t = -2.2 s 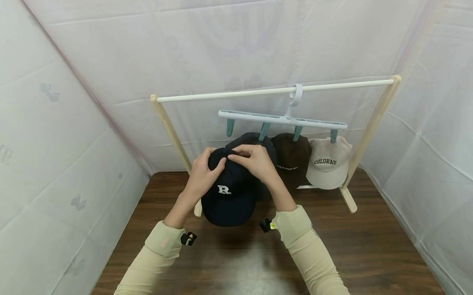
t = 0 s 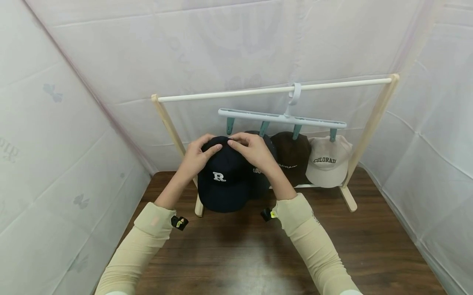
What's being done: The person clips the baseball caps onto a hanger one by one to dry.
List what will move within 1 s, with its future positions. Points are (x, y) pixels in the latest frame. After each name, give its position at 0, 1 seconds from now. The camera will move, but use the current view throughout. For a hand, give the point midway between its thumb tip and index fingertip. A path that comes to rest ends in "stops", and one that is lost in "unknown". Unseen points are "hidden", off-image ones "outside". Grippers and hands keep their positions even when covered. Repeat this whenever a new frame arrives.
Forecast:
right hand: (222, 140) (230, 121)

